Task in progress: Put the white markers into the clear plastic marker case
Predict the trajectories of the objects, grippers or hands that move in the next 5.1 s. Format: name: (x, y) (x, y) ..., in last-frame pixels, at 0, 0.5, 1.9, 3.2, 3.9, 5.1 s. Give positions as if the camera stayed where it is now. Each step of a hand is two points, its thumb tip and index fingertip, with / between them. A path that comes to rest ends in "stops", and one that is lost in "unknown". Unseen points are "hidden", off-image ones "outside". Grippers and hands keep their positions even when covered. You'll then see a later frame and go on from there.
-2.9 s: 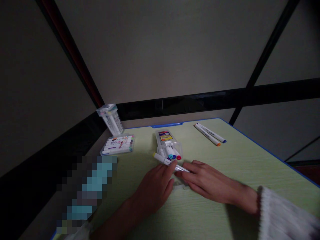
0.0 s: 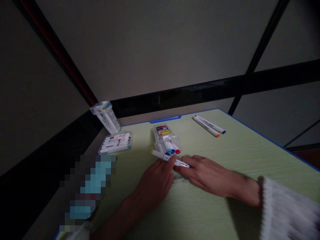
white marker with yellow ends: (171, 160) (170, 160) (176, 177) (182, 186) (181, 184) (184, 186)
left hand: (171, 174)/(178, 156) (169, 171)/(176, 157) (168, 170)/(172, 165) (172, 176)/(178, 170) stops
right hand: (184, 175)/(176, 172) (183, 177)/(174, 173) (190, 195)/(182, 193) (191, 207)/(185, 197) (190, 205)/(186, 197) (196, 213)/(189, 207)

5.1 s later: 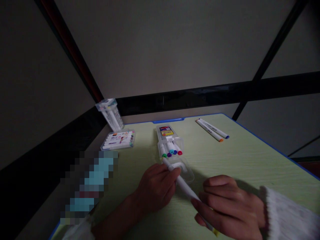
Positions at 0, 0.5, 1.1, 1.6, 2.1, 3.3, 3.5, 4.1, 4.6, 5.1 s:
white marker with yellow ends: (186, 188) (182, 178) (178, 167) (175, 163) (173, 159) (171, 155) (169, 152) (165, 147) stops
left hand: (175, 178)/(183, 172) (173, 175)/(182, 162) (176, 179)/(185, 167) (177, 182)/(186, 174) (176, 181)/(185, 171) (176, 179)/(185, 169) (173, 175)/(181, 163) (172, 176)/(179, 169) (173, 176)/(174, 182) (172, 177)/(175, 180)
right hand: (198, 215)/(190, 209) (193, 203)/(187, 202) (197, 204)/(180, 184) (190, 189)/(183, 185) (190, 182)/(186, 186) (186, 184)/(177, 181) (185, 184)/(176, 180) (183, 184)/(179, 185) (187, 180)/(184, 183) (212, 139)/(212, 130)

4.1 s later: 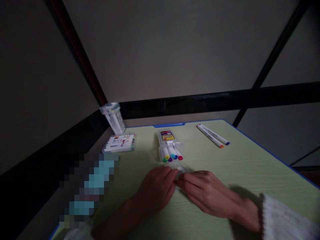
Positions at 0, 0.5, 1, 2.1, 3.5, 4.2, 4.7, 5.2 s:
white marker with orange ends: (210, 137) (210, 137) (209, 135) (192, 153) (193, 154) (190, 138) (179, 152) (166, 179)
white marker with dark blue ends: (214, 135) (214, 135) (215, 134) (192, 147) stops
left hand: (172, 180)/(179, 174) (173, 180)/(174, 186) (172, 181)/(175, 185) (172, 183)/(175, 188) (173, 182)/(176, 188) (173, 184)/(177, 188) (174, 185)/(186, 174) (175, 186)/(185, 172)
right hand: (183, 189)/(178, 190) (187, 185)/(184, 188) (213, 145)/(212, 136) (200, 158)/(200, 158) (196, 158)/(198, 159) (198, 149)/(202, 153) (195, 163)/(197, 166) (186, 185)/(186, 185)

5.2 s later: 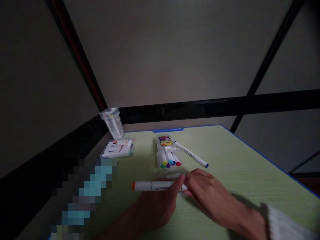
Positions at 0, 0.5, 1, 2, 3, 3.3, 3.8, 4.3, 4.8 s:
white marker with orange ends: (162, 186) (161, 190) (161, 191) (160, 192) (162, 191) (162, 190) (163, 188) stops
left hand: (172, 193)/(183, 179) (169, 195)/(180, 192) (170, 197)/(180, 192) (172, 197)/(179, 193) stops
right hand: (183, 191)/(184, 192) (183, 205)/(179, 202) (182, 207)/(178, 202) (179, 207)/(182, 205) (178, 207)/(182, 205) (179, 206)/(183, 205) (179, 204)/(181, 202) stops

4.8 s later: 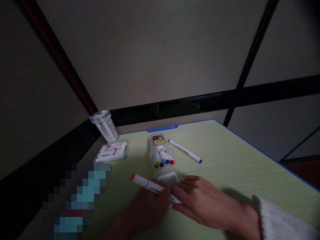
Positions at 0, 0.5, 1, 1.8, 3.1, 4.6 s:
left hand: (166, 198)/(171, 193) (165, 197)/(171, 196) (165, 197)/(170, 197) (165, 197)/(170, 198) stops

